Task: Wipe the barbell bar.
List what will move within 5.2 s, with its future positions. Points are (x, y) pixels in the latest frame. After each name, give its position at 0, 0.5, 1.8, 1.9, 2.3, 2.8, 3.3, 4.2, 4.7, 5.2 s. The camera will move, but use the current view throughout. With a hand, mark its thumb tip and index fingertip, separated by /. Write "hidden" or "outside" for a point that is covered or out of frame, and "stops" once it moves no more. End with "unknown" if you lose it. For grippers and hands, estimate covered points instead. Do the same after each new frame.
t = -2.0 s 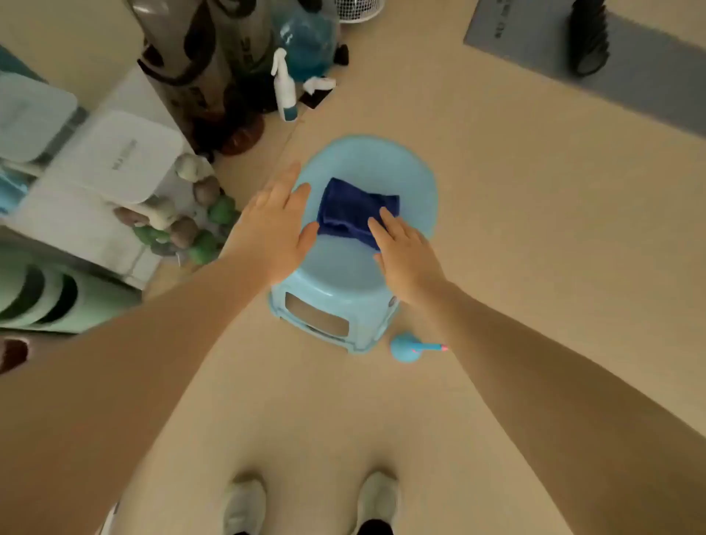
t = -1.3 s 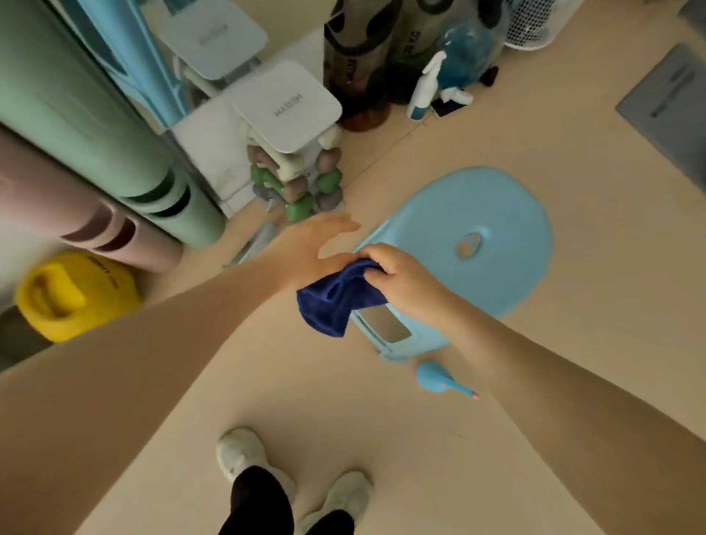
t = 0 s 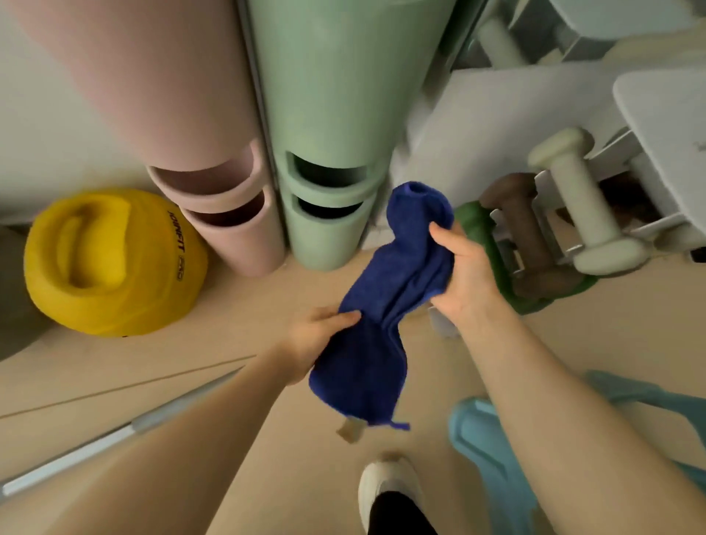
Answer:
dark blue towel: (381, 303) (341, 327) (366, 313) (388, 301) (396, 298) (368, 308) (397, 292) (394, 316) (375, 333) (398, 323)
silver barbell bar: (68, 459) (68, 459) (84, 454) (86, 451) (87, 452) (83, 449) (80, 444) (94, 468) (87, 484) (88, 485)
left hand: (362, 315)/(370, 314) (329, 304)/(344, 305) (347, 335)/(332, 311) (346, 335)/(332, 312) (343, 336)/(330, 313) (337, 329)/(326, 315) (335, 326)/(324, 304) (353, 352)/(340, 330) (354, 355)/(345, 319) (357, 356)/(346, 321)
right hand: (427, 225)/(409, 207) (346, 329)/(343, 302) (354, 323)/(350, 314) (384, 299)/(383, 294) (389, 296)/(390, 290) (365, 310)/(361, 304) (396, 290)/(396, 282) (383, 329)/(376, 317) (372, 326)/(368, 322) (394, 301)/(394, 304)

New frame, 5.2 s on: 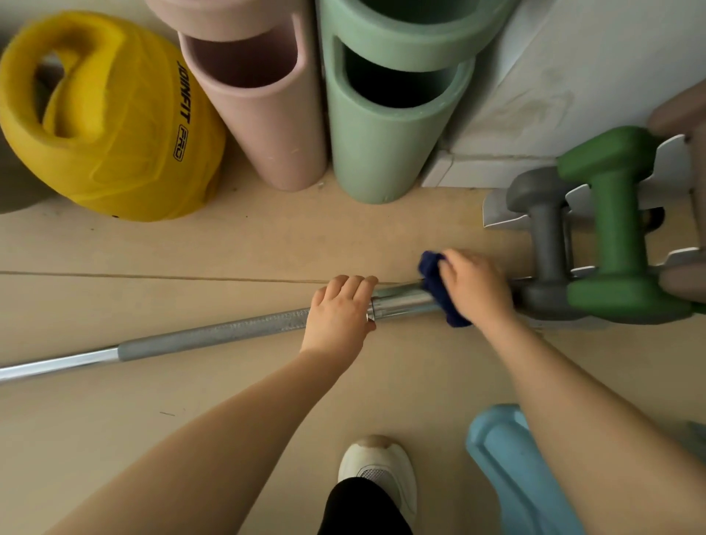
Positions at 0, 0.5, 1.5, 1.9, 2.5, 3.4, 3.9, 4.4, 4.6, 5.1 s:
dark blue towel: (441, 287) (421, 297) (439, 290) (393, 287) (358, 265) (361, 286) (309, 300) (295, 294) (297, 288) (309, 286)
silver barbell bar: (57, 364) (77, 367) (98, 334) (95, 323) (72, 329) (42, 336) (31, 335) (43, 323) (41, 322) (45, 332)
left hand: (378, 313)/(376, 267) (369, 361)/(367, 304) (374, 296)/(369, 253) (372, 277)/(365, 241) (329, 281)/(324, 258) (314, 311)/(314, 297) (230, 309)/(220, 269) (196, 311)/(195, 286) (182, 303)/(193, 286) (185, 333)/(186, 312)
right hand: (443, 258)/(443, 263) (419, 267)/(423, 277) (459, 295)/(464, 297) (409, 288)/(421, 289) (366, 272)/(354, 258) (361, 307)/(349, 292) (308, 290)/(305, 276) (291, 275)/(279, 253) (299, 261)/(296, 247) (325, 270)/(321, 261)

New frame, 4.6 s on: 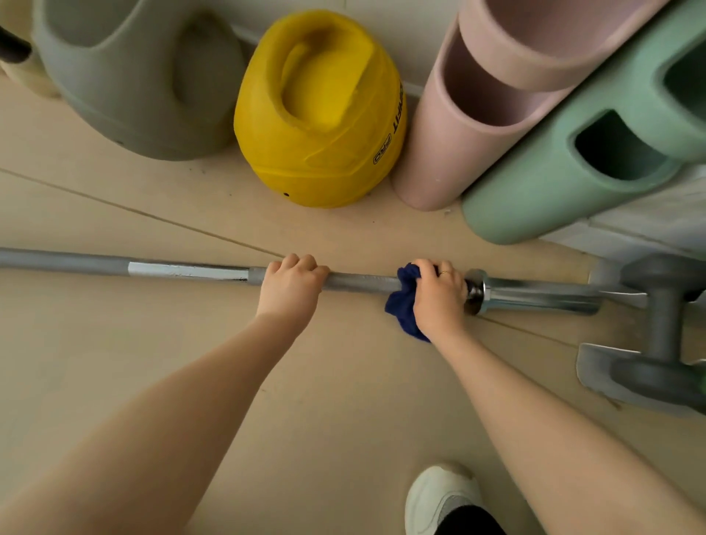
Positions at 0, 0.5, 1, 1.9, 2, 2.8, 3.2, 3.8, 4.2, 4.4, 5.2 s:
dark blue towel: (410, 301) (424, 303) (448, 323) (438, 306) (385, 332) (391, 311) (410, 313) (323, 339) (319, 294) (309, 334) (224, 341)
silver barbell bar: (188, 271) (186, 281) (186, 291) (184, 292) (184, 290) (185, 281) (186, 280) (186, 287) (173, 294) (177, 299) (181, 302)
left hand: (307, 288)/(318, 274) (298, 315)/(310, 297) (302, 321)/(309, 306) (302, 319)/(311, 304) (303, 319)/(312, 304) (312, 296)/(319, 284) (310, 300)/(317, 289) (303, 308)/(313, 299) (283, 301)/(297, 262) (256, 297)/(258, 269) (207, 329)/(211, 315)
right hand: (422, 277)/(418, 263) (447, 293)/(439, 283) (411, 302)/(405, 301) (437, 302)/(441, 292) (400, 311)/(400, 297) (436, 304)/(443, 298) (436, 285)/(437, 275) (332, 281)/(336, 282) (311, 297)/(316, 288) (335, 291)/(330, 281) (232, 309)/(233, 304)

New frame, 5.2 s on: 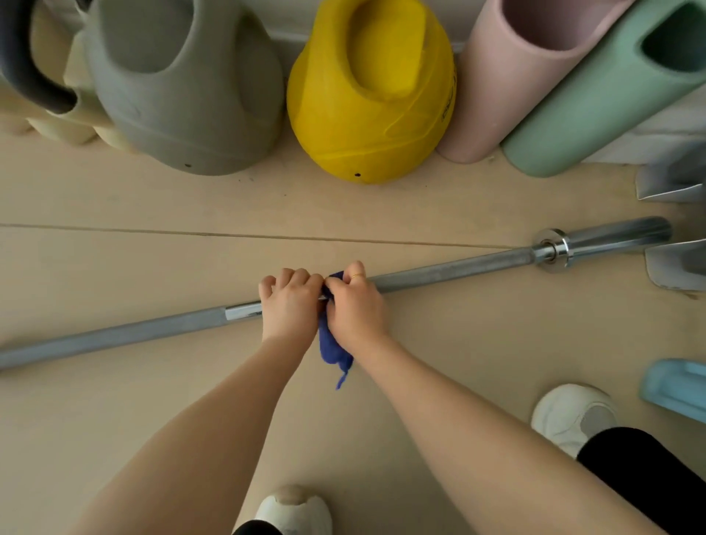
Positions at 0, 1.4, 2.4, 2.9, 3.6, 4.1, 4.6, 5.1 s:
dark blue towel: (333, 329) (357, 274) (483, 265) (414, 281) (400, 288) (367, 290) (358, 288) (362, 254)
silver barbell bar: (280, 304) (279, 272) (276, 276) (276, 274) (274, 280) (279, 275) stops
left hand: (309, 324)/(313, 309) (310, 292)/(318, 279) (347, 287)/(368, 255) (348, 282)/(368, 250) (340, 256)/(355, 236) (313, 267)/(316, 259) (311, 269)/(312, 273) (315, 266)/(312, 263)
right hand: (332, 297)/(329, 294) (364, 280)/(357, 263) (510, 245)/(492, 219) (450, 267)/(446, 259) (428, 271)/(418, 267) (392, 282)/(387, 281) (366, 275)/(365, 276) (364, 249)/(365, 230)

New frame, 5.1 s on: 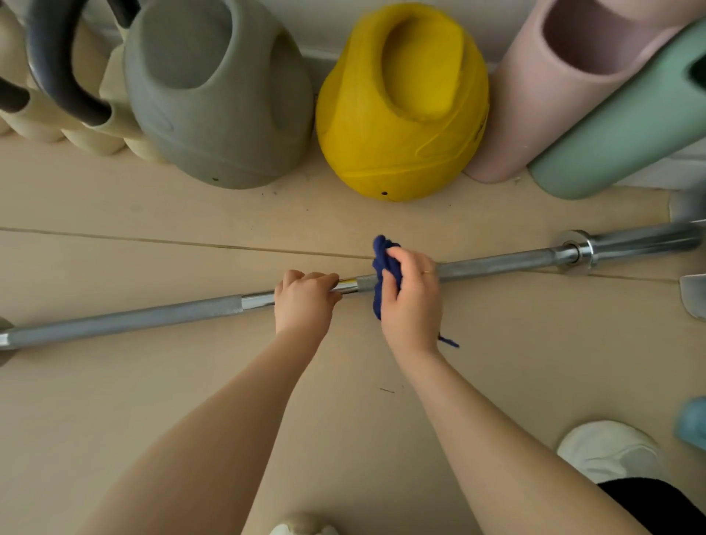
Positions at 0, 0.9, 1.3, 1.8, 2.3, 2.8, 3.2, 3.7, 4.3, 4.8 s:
dark blue towel: (386, 276) (438, 285) (443, 293) (420, 291) (341, 284) (333, 311) (287, 318) (263, 319) (301, 349) (265, 290)
silver barbell bar: (300, 293) (307, 299) (307, 301) (313, 300) (313, 299) (311, 299) (303, 301) (301, 307) (307, 324) (299, 289)
left hand: (336, 285)/(332, 281) (364, 303)/(359, 279) (349, 331)/(358, 308) (351, 293)/(337, 269) (236, 308)/(235, 276) (219, 347)/(222, 322) (228, 315)/(232, 300) (221, 313)/(234, 298) (222, 378)/(219, 345) (221, 293)/(224, 255)
right hand: (389, 270)/(390, 251) (449, 270)/(444, 251) (455, 285)/(440, 272) (374, 286)/(364, 275) (349, 293)/(335, 278) (334, 280)/(329, 274) (288, 302)/(277, 288) (238, 308)/(239, 299) (281, 306)/(285, 306) (259, 316)/(259, 298)

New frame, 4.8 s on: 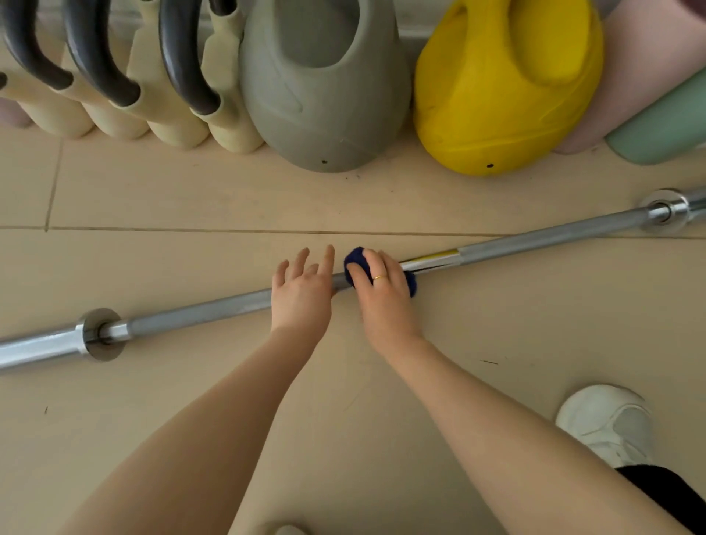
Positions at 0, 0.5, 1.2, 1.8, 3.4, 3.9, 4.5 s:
dark blue towel: (370, 270) (372, 256) (373, 281) (442, 286) (359, 267) (338, 287) (299, 310)
silver barbell bar: (404, 267) (401, 254) (398, 254) (401, 251) (406, 250) (402, 264) (393, 268)
left hand: (326, 276)/(325, 238) (319, 288)/(328, 249) (319, 301)/(331, 251) (320, 303)/(329, 249) (209, 300)/(209, 267) (202, 308)/(213, 289) (213, 306)/(220, 291)
right hand: (371, 295)/(360, 279) (376, 277)/(358, 235) (389, 273)/(370, 233) (463, 275)/(453, 255) (373, 248)/(365, 237) (352, 257)/(351, 251) (289, 273)/(284, 271)

